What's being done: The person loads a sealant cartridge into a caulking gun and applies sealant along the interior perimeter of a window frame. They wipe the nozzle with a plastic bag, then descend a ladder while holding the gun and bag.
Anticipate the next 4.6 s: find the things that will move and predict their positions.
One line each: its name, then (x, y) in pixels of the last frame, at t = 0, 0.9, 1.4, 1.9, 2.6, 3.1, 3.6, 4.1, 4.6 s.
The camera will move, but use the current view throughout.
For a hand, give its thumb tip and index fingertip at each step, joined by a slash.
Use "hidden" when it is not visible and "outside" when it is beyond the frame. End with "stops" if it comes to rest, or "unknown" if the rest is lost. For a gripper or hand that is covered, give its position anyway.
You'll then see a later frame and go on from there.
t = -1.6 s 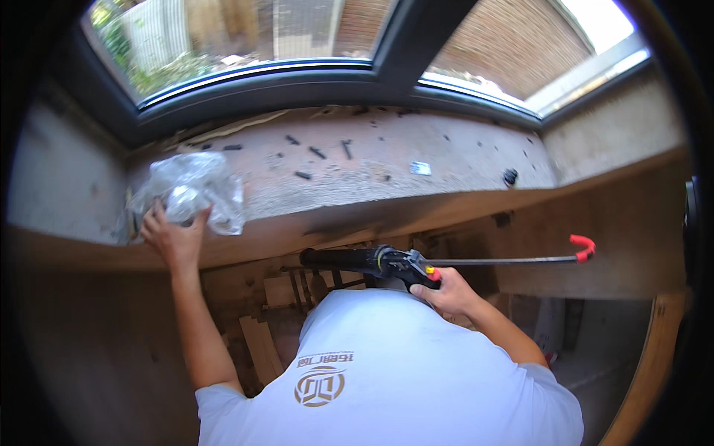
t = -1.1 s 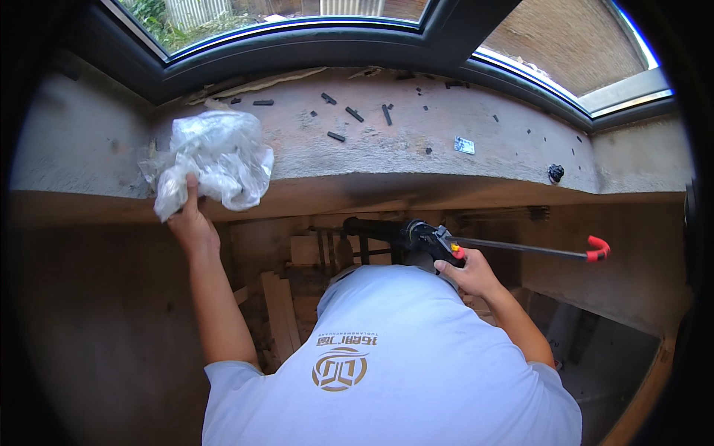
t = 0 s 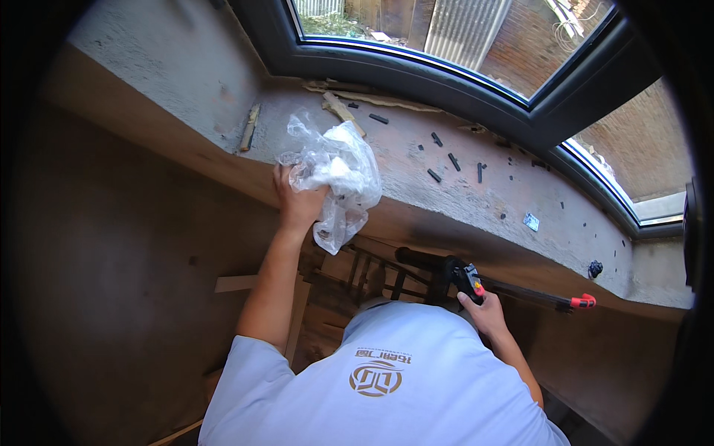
crumpled clear plastic bag: (337, 178) (309, 285) (322, 285) (317, 281) (333, 265) (343, 253) hidden hidden hidden
black caulking gun with red hook: (452, 270) (362, 263) (369, 258) (349, 251) (377, 249) (399, 250) (373, 250) hidden hidden
left hand: (326, 182)/(307, 162) (312, 281)/(318, 239) (325, 290)/(325, 268) (318, 278)/(319, 271) (340, 267)/(338, 259) (348, 256)/(354, 249) (370, 253)/(372, 244) (391, 273)/(395, 263) (385, 268)/(389, 256)
right hand: (460, 297)/(466, 299) (354, 281)/(371, 273) (424, 280)/(429, 264) (544, 225)/(556, 209) (527, 219)/(544, 212) (479, 292)/(497, 289) (411, 317)/(413, 324) (418, 317)/(422, 325) (421, 317)/(424, 324)

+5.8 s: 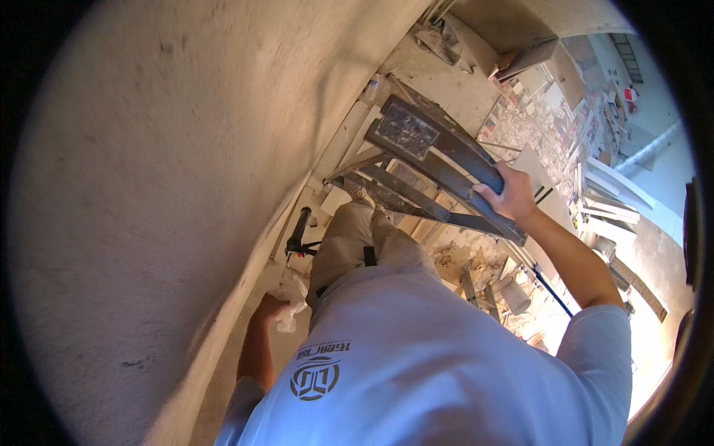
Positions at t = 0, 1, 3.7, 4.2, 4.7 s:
crumpled clear plastic bag: (290, 297) (296, 295) (305, 259) (311, 216) (312, 185)
black caulking gun with red hook: (298, 236) (303, 264) (322, 214) (335, 180) hidden
dark metal stepladder: (418, 178) (418, 178) hidden hidden (488, 55)
left hand: (295, 308)/(287, 298) (303, 298)/(295, 291) (303, 262)/(300, 259) (309, 216)/(306, 210) (320, 172)/(319, 167)
right hand: (475, 188)/(493, 173) (536, 145)/(536, 146) unknown

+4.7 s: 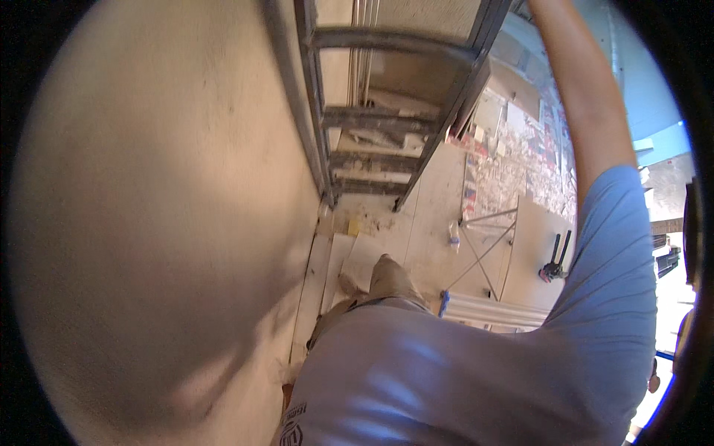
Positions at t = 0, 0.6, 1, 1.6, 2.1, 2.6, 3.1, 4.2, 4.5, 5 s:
crumpled clear plastic bag: (292, 374) hidden hidden hidden hidden hidden hidden (602, 131) (611, 158) (620, 192)
black caulking gun with red hook: hidden hidden hidden hidden hidden hidden hidden (602, 146) (611, 176) (628, 206)
dark metal stepladder: (382, 117) (366, 111) (418, 74) (535, 82) (573, 114) (603, 145) (615, 181) (626, 236) (630, 245) (636, 269)
left hand: (295, 357)/(292, 350) (294, 268)/(290, 262) (313, 180)/(311, 175) (392, 119)/(392, 116) (411, 103)/(409, 102) (478, 96)/(474, 95) (516, 97)/(511, 96) (602, 134)/(601, 132) (610, 159)/(609, 159) (620, 189)/(618, 188)
right hand: outside (397, 75)/(374, 67) (473, 35)/(444, 15) (598, 68)/(577, 44) (637, 103)/(628, 88) (658, 147)/(657, 133) (668, 174)/(670, 173) (672, 208)/(673, 220) (675, 211)/(675, 224) (676, 238)/(675, 247)

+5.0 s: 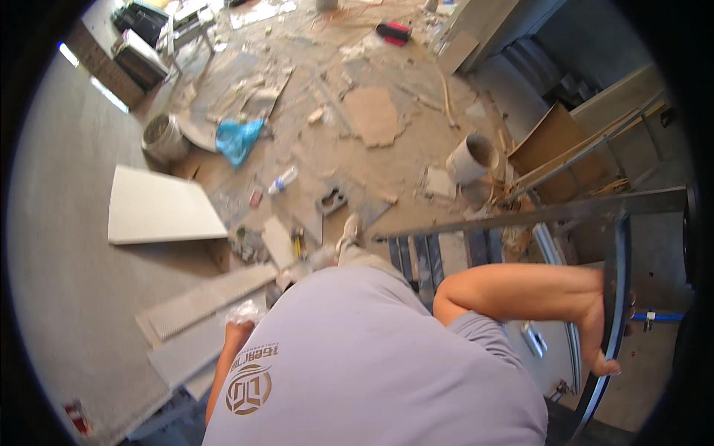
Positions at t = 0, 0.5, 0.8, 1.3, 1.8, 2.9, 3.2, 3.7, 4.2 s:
crumpled clear plastic bag: (245, 313) (223, 197) (232, 119) (244, 33) (252, 9) outside outside outside outside
black caulking gun with red hook: (272, 299) (259, 188) (263, 117) (275, 30) (276, 14) outside outside outside outside
dark metal stepladder: (496, 256) (495, 80) (451, 23) outside outside outside outside outside outside
left hand: (252, 326)/(251, 327) (223, 191)/(224, 187) (230, 109)/(231, 110) (243, 28)/(242, 29) (248, 3)/(247, 4) outside outside outside outside
right hand: (616, 372)/(626, 342) (606, 131)/(612, 128) (532, 31)/(547, 35) outside outside outside outside outside outside

